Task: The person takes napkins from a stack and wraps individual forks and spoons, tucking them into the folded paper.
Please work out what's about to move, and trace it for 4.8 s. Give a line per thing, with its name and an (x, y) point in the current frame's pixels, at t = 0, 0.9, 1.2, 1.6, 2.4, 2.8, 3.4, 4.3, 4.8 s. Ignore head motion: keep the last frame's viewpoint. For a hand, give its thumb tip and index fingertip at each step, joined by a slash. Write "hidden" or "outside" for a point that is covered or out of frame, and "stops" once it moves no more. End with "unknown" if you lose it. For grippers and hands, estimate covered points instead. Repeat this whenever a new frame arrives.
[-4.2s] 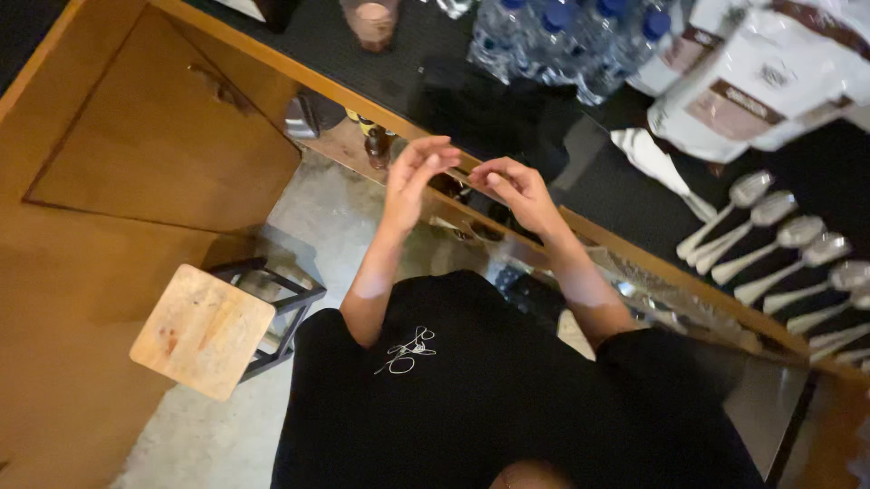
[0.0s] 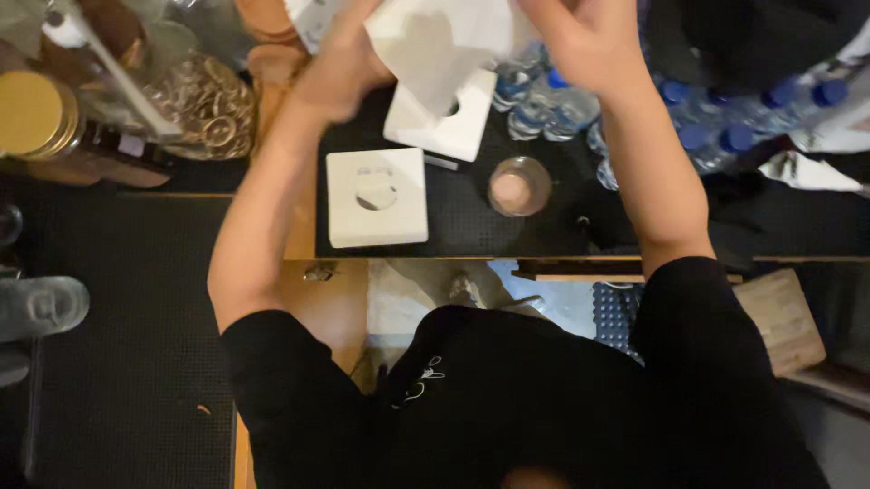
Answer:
stack of white napkins: (442, 43) outside outside outside outside outside outside stops
left hand: (428, 67)/(422, 6) outside outside outside outside outside outside outside outside
right hand: outside/(528, 5) outside outside outside outside outside outside outside outside

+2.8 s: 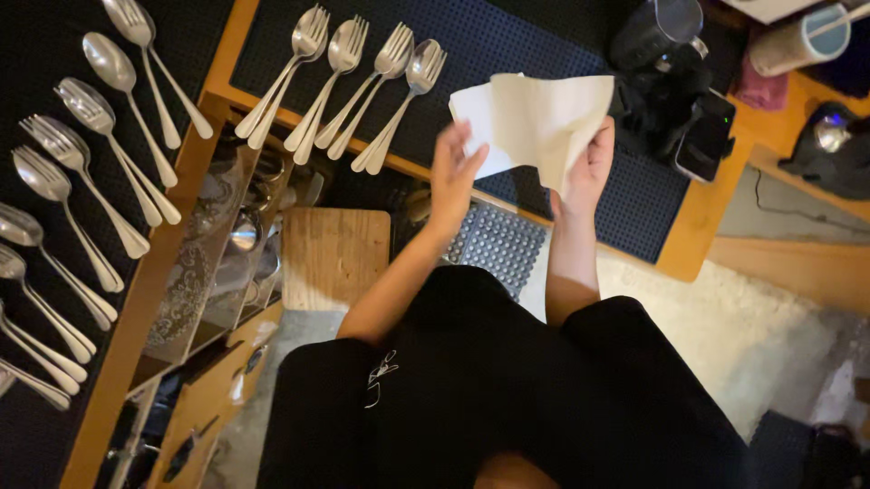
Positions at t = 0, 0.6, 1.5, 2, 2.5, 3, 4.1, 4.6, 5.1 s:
white paper napkin: (555, 122) (346, 168) (316, 162) (328, 173) (357, 177) (353, 172) (301, 302) (288, 341) (253, 343)
fork and spoon pair: (401, 106) (401, 106) (372, 171) (347, 192) (357, 184) (333, 192) (273, 270) (239, 332) (234, 336)
left hand: (480, 154)/(463, 130) (313, 185)/(309, 162) (312, 171)/(318, 154) (278, 240)/(308, 185) (352, 216)/(338, 180) (355, 209)/(319, 168) (261, 266)/(259, 239) (236, 348)/(269, 335) (206, 403)/(251, 381)
right hand: (577, 133)/(576, 125) (427, 147)/(418, 134) (385, 186)/(393, 184) (391, 222)/(406, 259) (400, 222)/(417, 253) (386, 227)/(383, 238) (318, 271)/(316, 270) (280, 312)/(274, 304) (276, 309)/(277, 303)

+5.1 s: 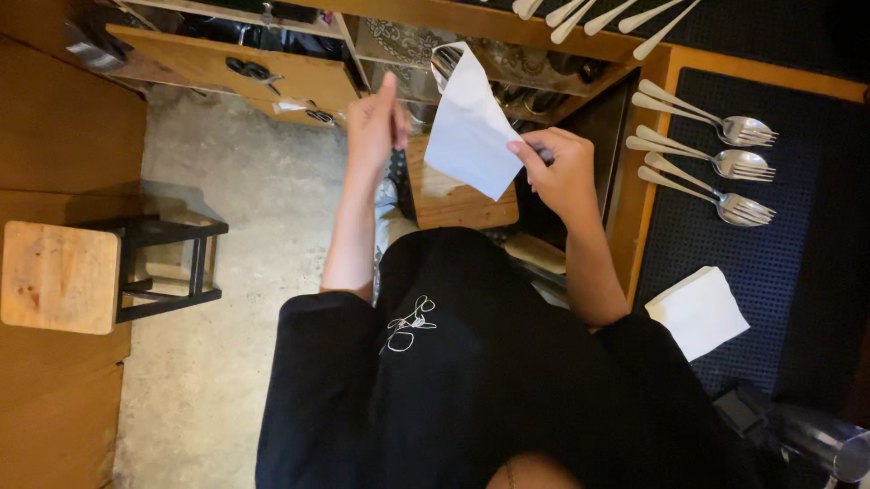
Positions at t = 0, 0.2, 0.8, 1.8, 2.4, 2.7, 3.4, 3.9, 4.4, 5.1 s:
white paper napkin: (470, 125) (466, 124) (510, 97) (494, 86) (512, 92) (509, 98) outside outside outside outside
fork and spoon pair: (487, 109) (479, 119) (522, 112) (502, 113) (518, 120) (511, 126) outside outside outside outside
left hand: (395, 81)/(409, 119) (426, 86)/(450, 147) (521, 125)/(480, 98) (507, 121)/(515, 102) (529, 134)/(528, 100) (518, 145)/(512, 111) outside outside (563, 166)/(565, 167) (674, 333)/(675, 337)
right hand: (512, 146)/(515, 144) (508, 162)/(527, 132) (539, 150)/(591, 124) (522, 167)/(543, 152) (524, 176)/(545, 171) (513, 152)/(522, 120) outside outside (649, 187)/(646, 184) (720, 354)/(715, 358)

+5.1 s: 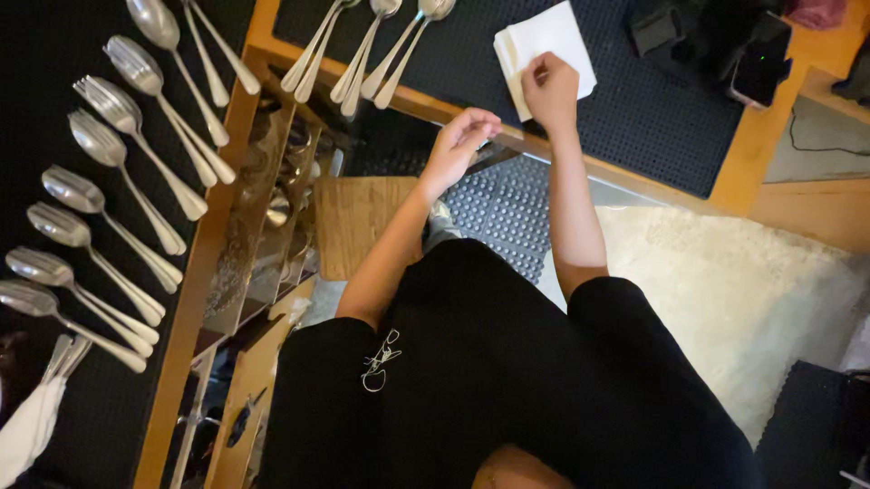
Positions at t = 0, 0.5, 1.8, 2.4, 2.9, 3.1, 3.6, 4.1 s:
white paper napkin: hidden (529, 97) (424, 101) (270, 132) (248, 119) (199, 174) (161, 267) (172, 250)
fork and spoon pair: (405, 43) (405, 43) (405, 43) (389, 48) (251, 181) (210, 235) (192, 314) (202, 295)
left hand: (489, 126)/(496, 123) (520, 114)/(518, 91) (371, 129)/(369, 120) (263, 161)/(261, 144) (256, 150)/(252, 142) (191, 197)/(178, 189) (163, 279)/(136, 295) (168, 265)/(164, 260)
right hand: (529, 66)/(533, 71) (535, 110)/(537, 111) (523, 90)/(521, 91) (388, 22)/(402, 17) (299, 207)/(291, 194) (297, 259)/(281, 239) (282, 293)/(248, 279) (281, 264)/(272, 274)

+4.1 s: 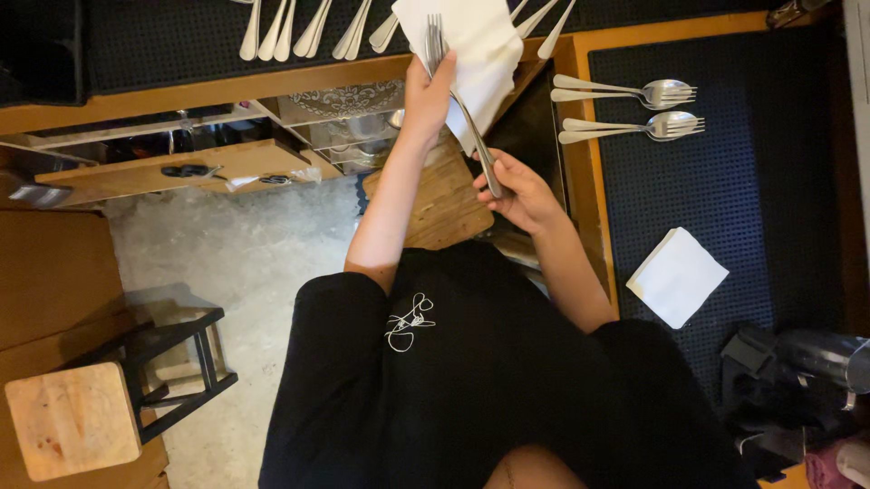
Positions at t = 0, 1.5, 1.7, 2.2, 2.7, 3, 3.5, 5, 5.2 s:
white paper napkin: (466, 54) (387, 99) (360, 110) (346, 119) (348, 162) (383, 194) (350, 164) (367, 93) (370, 82)
fork and spoon pair: (461, 106) (360, 114) (345, 120) (346, 124) (352, 133) (358, 135) (369, 139) (394, 106) (396, 101)
left hand: (452, 56)/(451, 49) (377, 130)/(356, 100) (366, 129)/(352, 104) (348, 142)/(333, 111) (350, 133)/(350, 112) (364, 140)/(364, 114) (323, 138)/(349, 159) (393, 136)/(394, 134) (382, 138)/(386, 137)
right hand: (500, 163)/(479, 156) (416, 169)/(408, 178) (391, 164)/(379, 161) (394, 167)/(392, 182) (448, 165)/(416, 160) (399, 143)/(402, 148) (406, 157)/(412, 150) (425, 131)/(460, 57) (421, 141)/(459, 58)

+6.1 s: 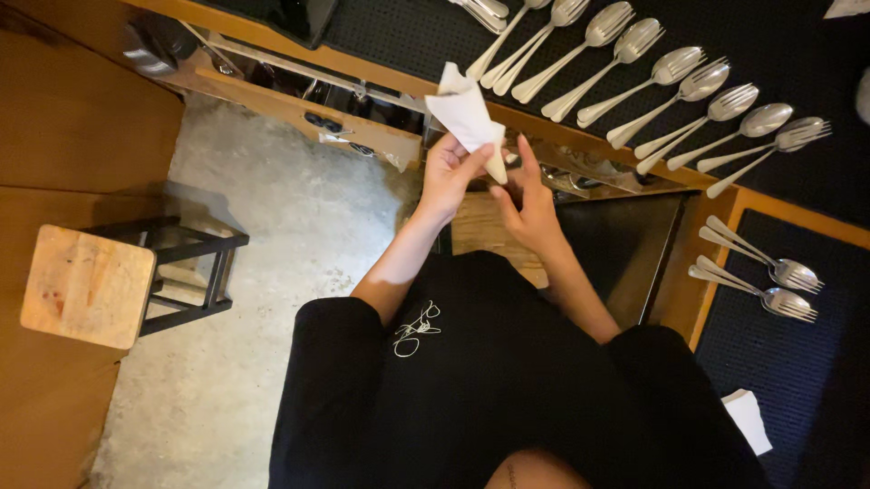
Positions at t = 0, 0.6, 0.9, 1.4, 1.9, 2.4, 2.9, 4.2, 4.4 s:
white paper napkin: (469, 120) outside outside outside stops
fork and spoon pair: (484, 139) outside outside outside stops
fork and spoon pair: (506, 33) (506, 33) (506, 33) outside (634, 41) (688, 347) (749, 402) (774, 420) (774, 420)
white paper napkin: hidden hidden hidden hidden hidden hidden hidden (687, 444) (716, 458)
left hand: (487, 149)/(490, 128) outside outside (518, 49)/(514, 43) (572, 114)/(579, 100) (633, 333)/(639, 338) (693, 385)/(709, 384) (700, 420)/(681, 434) (718, 410)/(717, 445)
right hand: (502, 182)/(505, 171) outside outside (537, 7)/(551, 19) (594, 69)/(599, 83) (695, 450)/(701, 457) (676, 444)/(675, 449) outside/(691, 485) outside

